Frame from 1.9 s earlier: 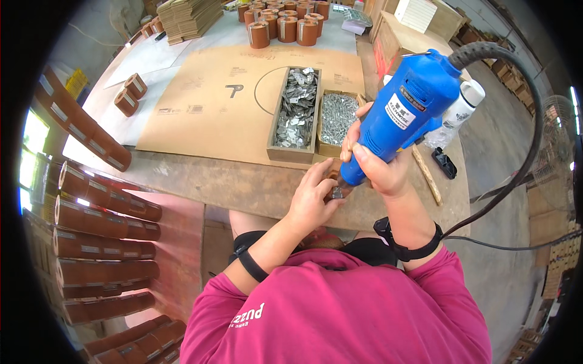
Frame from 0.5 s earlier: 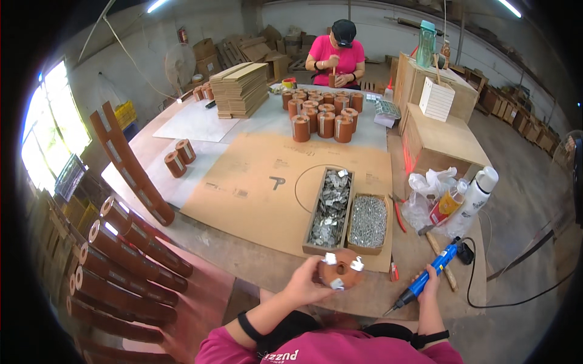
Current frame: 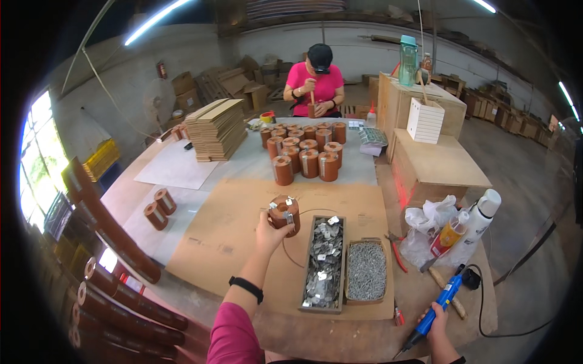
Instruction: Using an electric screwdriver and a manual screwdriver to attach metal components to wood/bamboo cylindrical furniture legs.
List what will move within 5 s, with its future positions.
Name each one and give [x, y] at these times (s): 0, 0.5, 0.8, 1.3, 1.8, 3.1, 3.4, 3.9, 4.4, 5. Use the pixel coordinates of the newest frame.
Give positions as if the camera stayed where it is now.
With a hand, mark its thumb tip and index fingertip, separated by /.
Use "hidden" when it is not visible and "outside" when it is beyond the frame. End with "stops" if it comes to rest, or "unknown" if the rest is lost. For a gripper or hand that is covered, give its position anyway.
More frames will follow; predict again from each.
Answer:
blue electric screwdriver: [437, 308] [440, 307] [436, 309] [443, 292] hidden [429, 306] [432, 307] [439, 299] hidden hidden
brown cylindrical furniture leg: [284, 216] [301, 175] [310, 180] stops
brown cylindrical furniture leg: hidden hidden hidden hidden hidden [300, 358] [354, 332] [360, 338] stops
left hand: [293, 227]/[274, 219] [309, 191]/[291, 180] [303, 213]/[292, 194] [170, 357]/[156, 351] unknown
right hand: [436, 303]/[434, 306] [432, 310]/[431, 313] [432, 307]/[431, 309] [438, 285]/[433, 290] [422, 281]/[422, 282] [432, 293]/[429, 298] [432, 295]/[430, 298] [440, 283]/[437, 289] [418, 279]/[422, 283] [405, 282]/[412, 285]

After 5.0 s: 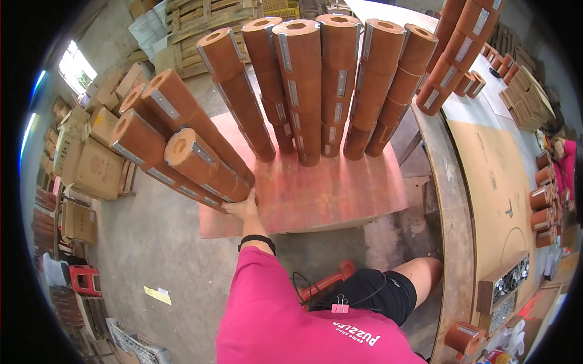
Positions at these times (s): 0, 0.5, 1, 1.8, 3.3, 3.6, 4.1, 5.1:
stack of brown cylindrical legs: [210, 167] [211, 168] [210, 168] [227, 167] [365, 153] [375, 156] [365, 155] [395, 182]
left hand: [253, 190]/[224, 199] [252, 191]/[227, 197] [252, 189]/[227, 194] [266, 195]/[239, 194] [370, 197]/[349, 181] [374, 197]/[350, 179] [367, 202]/[344, 180] [489, 304]/[500, 298]
right hand: [482, 344]/[475, 349] [481, 345]/[474, 350] [482, 346]/[475, 350] [476, 358]/[468, 361] outside outside outside outside

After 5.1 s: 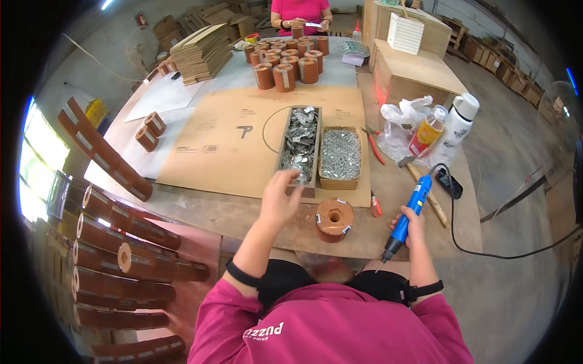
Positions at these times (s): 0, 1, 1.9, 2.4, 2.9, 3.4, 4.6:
small metal plate: hidden hidden hidden [339, 226] [325, 233] [335, 236] [336, 228]
left hand: [302, 187]/[298, 172] [299, 156]/[299, 153] [336, 220]/[340, 216] [332, 238]/[334, 219] [324, 243]/[327, 224] [332, 244]/[332, 230] [336, 237]/[335, 219]

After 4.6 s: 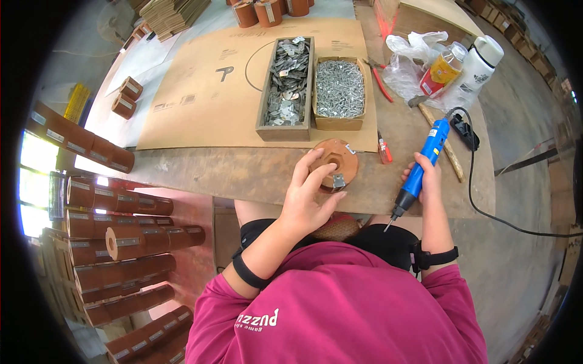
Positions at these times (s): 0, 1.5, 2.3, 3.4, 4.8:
blue electric screwdriver: hidden [423, 160] [521, 154] [488, 113] [397, 65]
left hand: [338, 192]/[336, 170] [340, 103]/[341, 100] [332, 180]/[344, 174] [337, 182]/[339, 174] [350, 187]/[338, 165]

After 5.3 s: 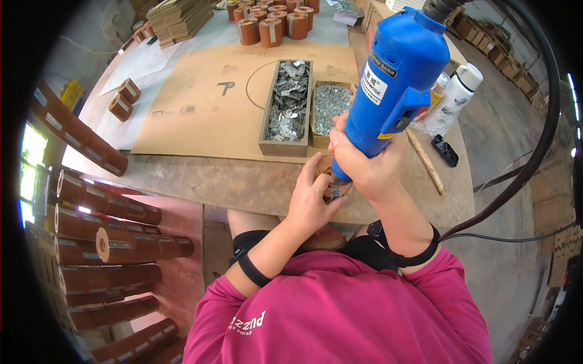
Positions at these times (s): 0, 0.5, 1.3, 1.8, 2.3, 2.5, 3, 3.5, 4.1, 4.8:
blue electric screwdriver: [392, 91] [397, 97] [440, 154] [416, 176] [412, 179] [419, 173] [457, 178] [448, 180] [447, 184] [442, 188]
brown cylindrical furniture leg: [332, 180] [331, 179] [333, 177] [308, 175] [323, 174] stops
small metal plate: [334, 191] [334, 192] [331, 189] [320, 176] [310, 162] stops
left hand: [343, 199]/[333, 182] [342, 200]/[331, 183] [340, 201]/[331, 178] [316, 203]/[311, 173] [322, 174]/[318, 148] [289, 108]/[285, 98] [299, 106]/[292, 82] [295, 103]/[289, 89] [288, 112]/[288, 109] [279, 109]/[279, 102]
right hand: [337, 132]/[349, 105] [346, 132]/[360, 100] [441, 140]/[441, 135] [421, 162]/[414, 167] [415, 163]/[411, 167] [420, 158]/[414, 159] [448, 179]/[446, 157] [438, 182]/[437, 164] [438, 185]/[436, 166] [437, 185]/[435, 169]

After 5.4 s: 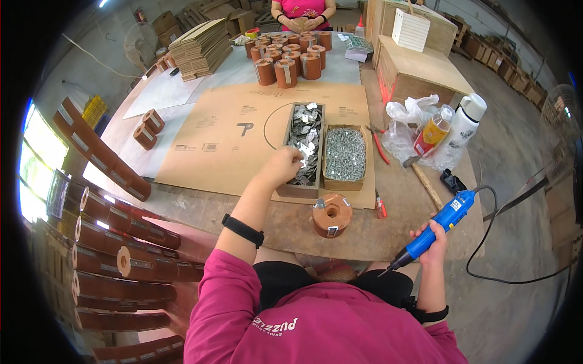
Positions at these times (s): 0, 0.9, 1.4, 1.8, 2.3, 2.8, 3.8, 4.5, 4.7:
blue electric screwdriver: [435, 228] [431, 231] [429, 231] [428, 232] [425, 231] stops
small metal plate: [320, 203] [320, 203] [320, 203] hidden hidden hidden [330, 197] stops
small metal plate: hidden hidden hidden [332, 186] [330, 189] [330, 199] [331, 224] stops
left hand: [301, 165]/[301, 159] [303, 170]/[297, 160] [299, 170]/[297, 162] [333, 187]/[332, 185] [335, 190]/[331, 189] [334, 192]/[330, 191] [333, 227]/[331, 217] [334, 234]/[333, 219] [334, 232]/[333, 212]
right hand: [432, 222]/[432, 214] [429, 222]/[429, 216] [428, 222]/[428, 218] [425, 221]/[425, 219] [421, 221]/[420, 220] stops

